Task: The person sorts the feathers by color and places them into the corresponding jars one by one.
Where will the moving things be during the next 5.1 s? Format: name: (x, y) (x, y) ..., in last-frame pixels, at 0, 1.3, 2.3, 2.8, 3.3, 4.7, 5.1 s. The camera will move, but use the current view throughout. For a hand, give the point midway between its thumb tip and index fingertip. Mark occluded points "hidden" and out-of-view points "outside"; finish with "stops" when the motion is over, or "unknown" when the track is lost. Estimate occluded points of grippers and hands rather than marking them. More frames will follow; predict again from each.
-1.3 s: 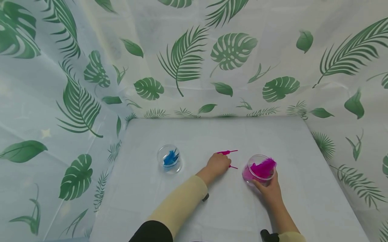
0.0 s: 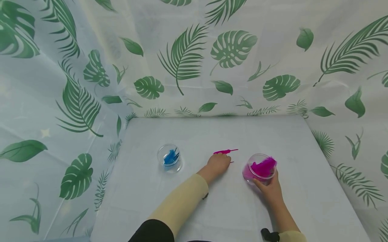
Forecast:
magenta feather: (231, 162) (253, 144) hidden hidden hidden hidden hidden
magenta feather: (225, 152) (225, 152) (225, 152) (225, 152) (225, 152) (233, 151) (231, 154)
left hand: (232, 162) (260, 145) (270, 161) (267, 167) (261, 153) (234, 156) (232, 158)

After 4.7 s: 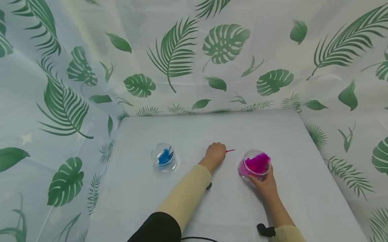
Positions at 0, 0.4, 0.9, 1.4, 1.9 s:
magenta feather: (227, 151) (225, 154) (228, 144) (246, 138) (260, 150)
left hand: (229, 153) (227, 155) (231, 146) (249, 140) (262, 151)

